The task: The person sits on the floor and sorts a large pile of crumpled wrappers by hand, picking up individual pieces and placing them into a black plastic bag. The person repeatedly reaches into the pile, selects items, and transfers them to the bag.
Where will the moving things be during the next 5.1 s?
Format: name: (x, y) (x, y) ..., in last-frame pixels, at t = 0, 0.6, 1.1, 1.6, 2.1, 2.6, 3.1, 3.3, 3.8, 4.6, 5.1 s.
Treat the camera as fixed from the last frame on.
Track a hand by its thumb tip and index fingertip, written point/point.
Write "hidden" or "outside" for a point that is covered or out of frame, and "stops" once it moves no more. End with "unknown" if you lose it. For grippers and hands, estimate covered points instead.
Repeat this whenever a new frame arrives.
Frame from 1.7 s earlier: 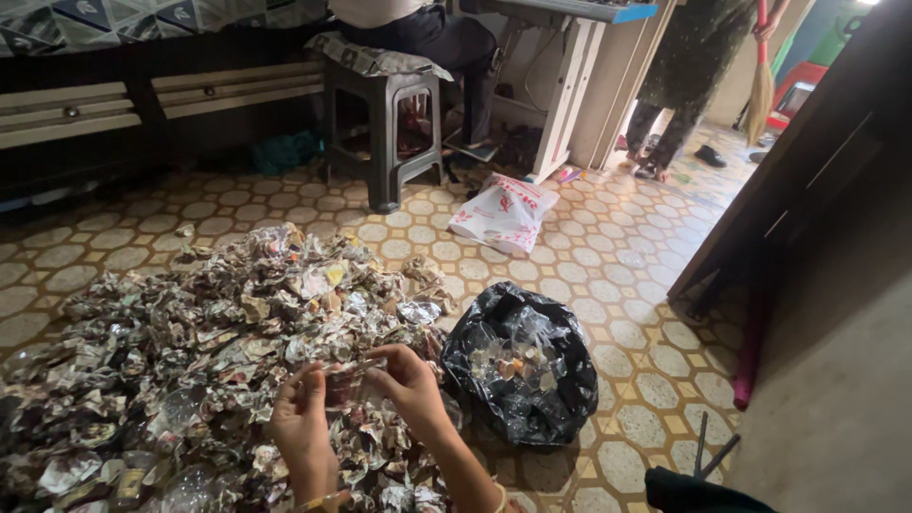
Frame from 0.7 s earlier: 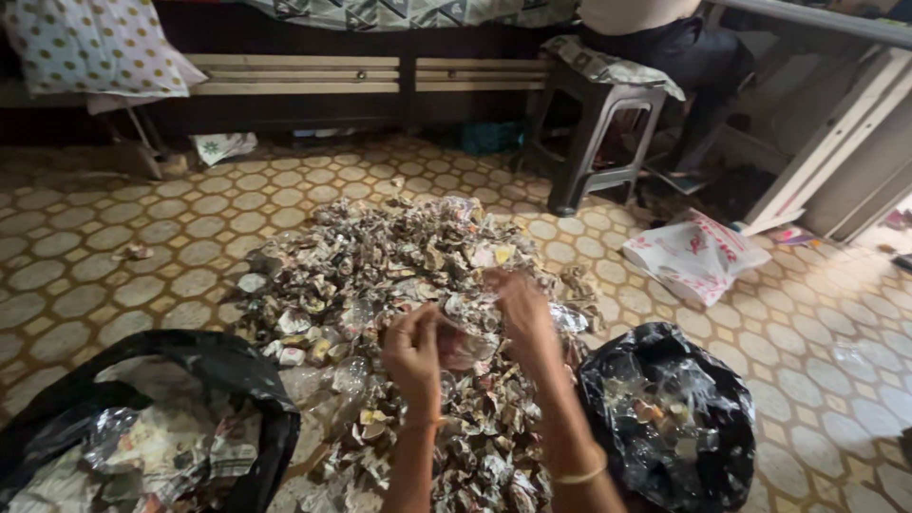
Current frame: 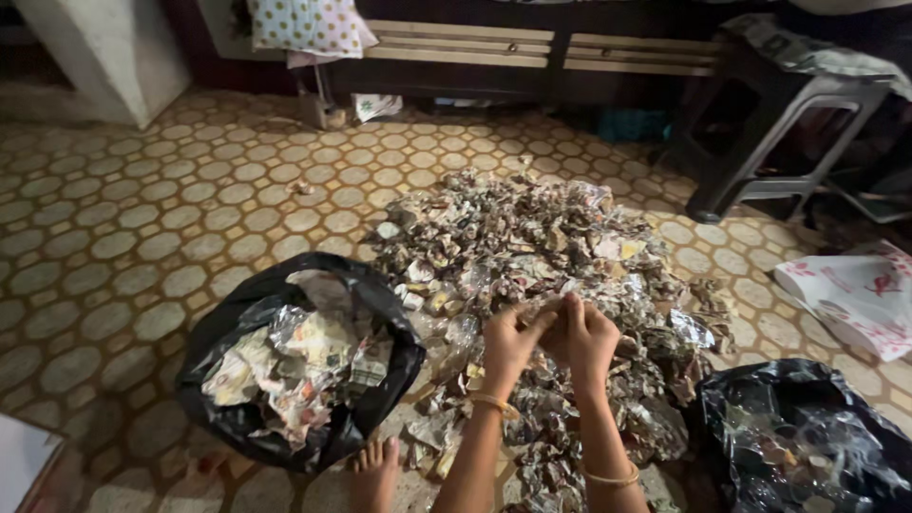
red and white crumpled paper wrapper: (549, 328) (324, 300) hidden hidden hidden hidden hidden hidden hidden hidden hidden
black plastic bag of paper wrappers: (299, 362) (296, 363) (295, 351) (298, 346) (278, 340) (292, 339) (444, 304) stops
reddish paper scrap: (208, 463) (208, 463) (208, 463) (254, 413) (299, 365) (343, 317) hidden hidden hidden hidden hidden
brownish crumpled newspaper wrapper: hidden hidden hidden hidden hidden hidden hidden hidden hidden (549, 281) (586, 297)
left hand: (554, 313)/(540, 316) (327, 310)/(294, 308) (374, 321)/(351, 302) (215, 276)/(224, 296) (198, 437)/(185, 449) (348, 335)/(338, 325) (399, 342)/(388, 335) (440, 315)/(419, 322) (561, 320)/(545, 318) (570, 283)/(550, 278) (601, 301)/(594, 300)
right hand: (573, 299)/(565, 318) (381, 355)/(385, 328) (403, 310)/(420, 290) (414, 300)/(412, 293) (395, 341)/(396, 326) (402, 318)/(421, 299) (435, 323)/(436, 312) (511, 301)/(507, 293) (688, 340)/(676, 342) outside (856, 278)/(859, 283)

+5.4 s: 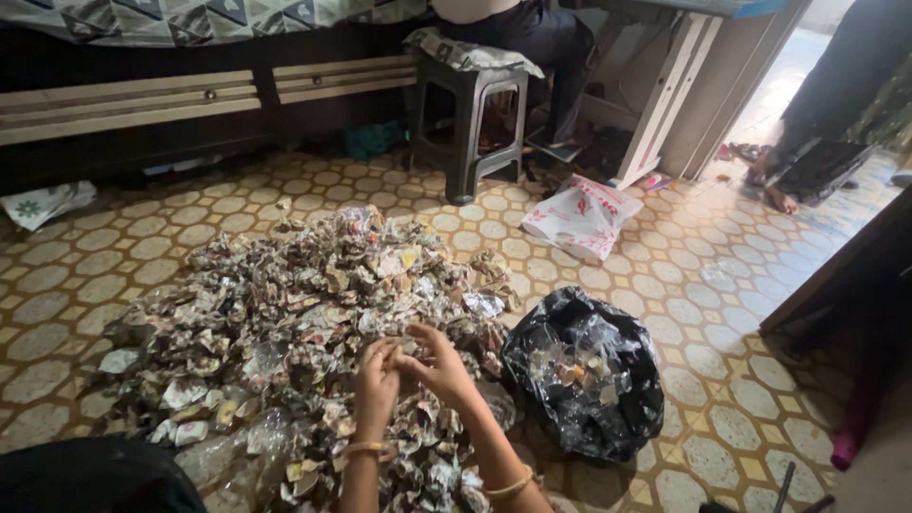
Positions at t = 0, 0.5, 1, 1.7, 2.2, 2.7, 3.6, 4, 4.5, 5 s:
brownish crumpled newspaper wrapper: (398, 349) (358, 363) (385, 358) (403, 361) (456, 343) (405, 350) (435, 354) (412, 355) stops
left hand: (395, 351)/(397, 342) (326, 349)/(341, 371) (372, 349)/(377, 347) (385, 352)/(391, 353) (394, 360)/(386, 347) (368, 354)/(369, 356) (446, 372)/(431, 368) (411, 355)/(408, 357) (397, 355)/(399, 350) (391, 347)/(389, 339)
right hand: (403, 353)/(414, 326) (428, 331)/(425, 337) (380, 363)/(385, 351) (404, 358)/(404, 360) (476, 324)/(470, 326) (440, 340)/(435, 346) (447, 336)/(433, 333) (428, 353)/(422, 345) (430, 341)/(426, 332) (434, 341)/(431, 342)

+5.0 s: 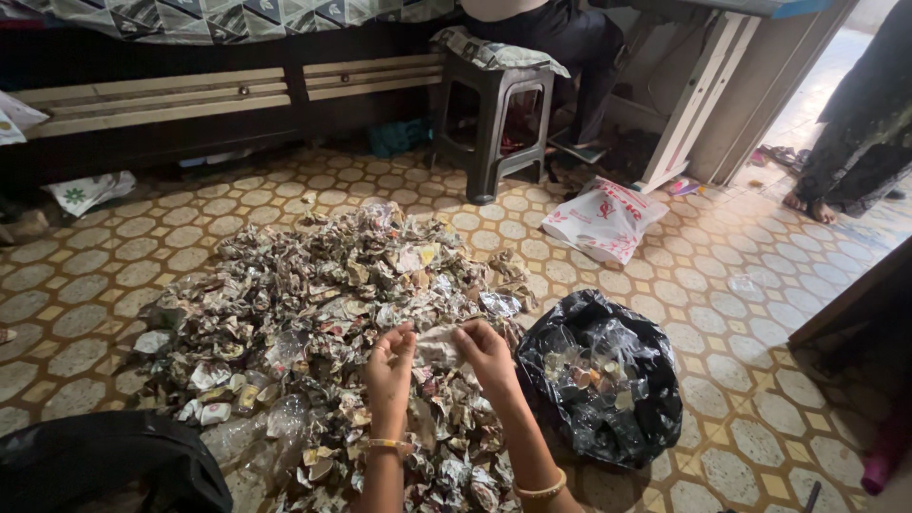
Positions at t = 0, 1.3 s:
right hand: (457, 333)/(454, 334) (432, 352)/(430, 345)

